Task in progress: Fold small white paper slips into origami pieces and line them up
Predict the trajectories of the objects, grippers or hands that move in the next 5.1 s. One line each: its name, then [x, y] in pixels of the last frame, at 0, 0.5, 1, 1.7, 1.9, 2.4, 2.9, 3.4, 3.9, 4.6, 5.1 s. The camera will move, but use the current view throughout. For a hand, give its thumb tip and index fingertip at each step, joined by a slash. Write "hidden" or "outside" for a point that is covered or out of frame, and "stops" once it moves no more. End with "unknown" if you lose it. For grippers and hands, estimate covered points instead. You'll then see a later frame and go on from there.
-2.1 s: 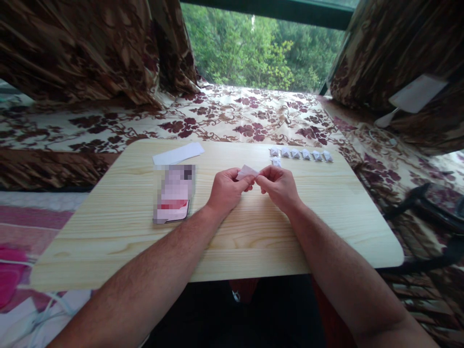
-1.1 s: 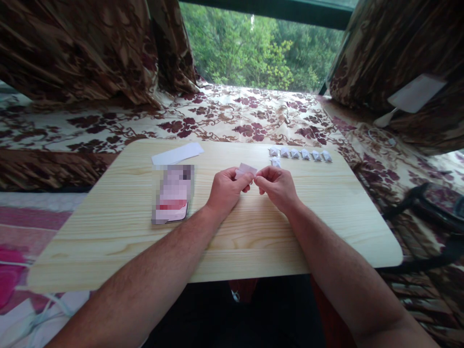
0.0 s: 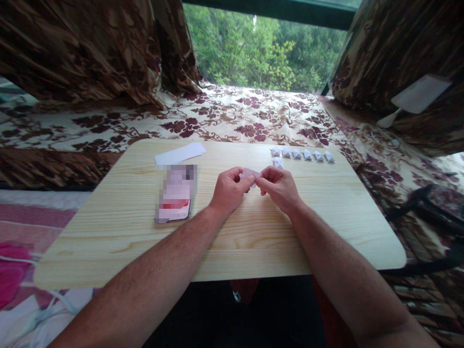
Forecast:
left hand: [255, 176]/[254, 182] [258, 178]/[254, 186] [256, 176]/[254, 180] [253, 181]/[252, 184] [252, 179]/[250, 184] [253, 179]/[252, 183] [256, 180]/[252, 185] [259, 181]/[254, 170] [256, 177]/[251, 176] [256, 180]/[253, 187] [256, 182]/[252, 189]

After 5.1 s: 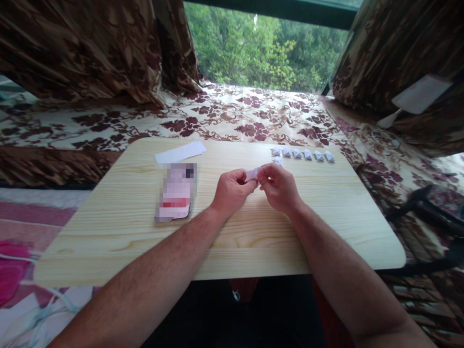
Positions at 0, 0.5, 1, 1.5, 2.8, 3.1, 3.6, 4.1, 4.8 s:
left hand: [257, 182]/[253, 188] [259, 179]/[254, 185] [260, 176]/[254, 182] [258, 177]/[252, 184] [257, 174]/[252, 178] [257, 175]/[252, 181] [255, 174]/[251, 180] [256, 177]/[252, 183] [258, 178]/[251, 185]

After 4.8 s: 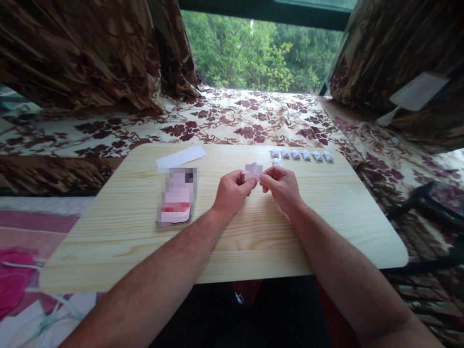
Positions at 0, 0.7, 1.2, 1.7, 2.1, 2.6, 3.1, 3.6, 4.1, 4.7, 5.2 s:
left hand: [257, 180]/[251, 187] [256, 184]/[252, 191] [259, 184]/[254, 190] [256, 183]/[249, 190] [256, 182]/[251, 188] [255, 178]/[250, 185] [257, 180]/[251, 185] [255, 183]/[254, 186] [258, 185]/[255, 188] [257, 186]/[255, 189] [253, 190]/[251, 194]
right hand: [260, 177]/[262, 181] [261, 176]/[265, 182] [259, 179]/[263, 184] [257, 181]/[263, 187] [256, 181]/[262, 187] [255, 180]/[261, 184] [255, 179]/[263, 184] [256, 182]/[262, 187] [256, 183]/[262, 186] stops

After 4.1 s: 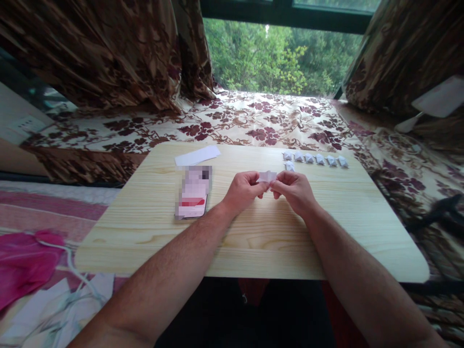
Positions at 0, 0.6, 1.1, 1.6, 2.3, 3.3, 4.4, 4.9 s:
left hand: [272, 185]/[268, 188] [271, 187]/[268, 190] [266, 190]/[265, 194] [266, 191]/[260, 195] [267, 192]/[261, 196] [265, 191]/[259, 195] [267, 188]/[265, 194] [268, 187]/[264, 192]

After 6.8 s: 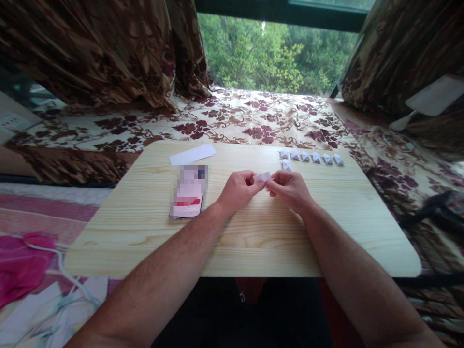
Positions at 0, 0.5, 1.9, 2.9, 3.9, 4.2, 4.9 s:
left hand: [267, 183]/[260, 189] [263, 180]/[257, 185] [261, 178]/[257, 170] [263, 179]/[261, 174] [262, 181]/[261, 179] stops
right hand: [264, 182]/[270, 188] [275, 172]/[275, 170] [264, 182]/[269, 182] [268, 178]/[271, 179] [269, 181]/[270, 182] stops

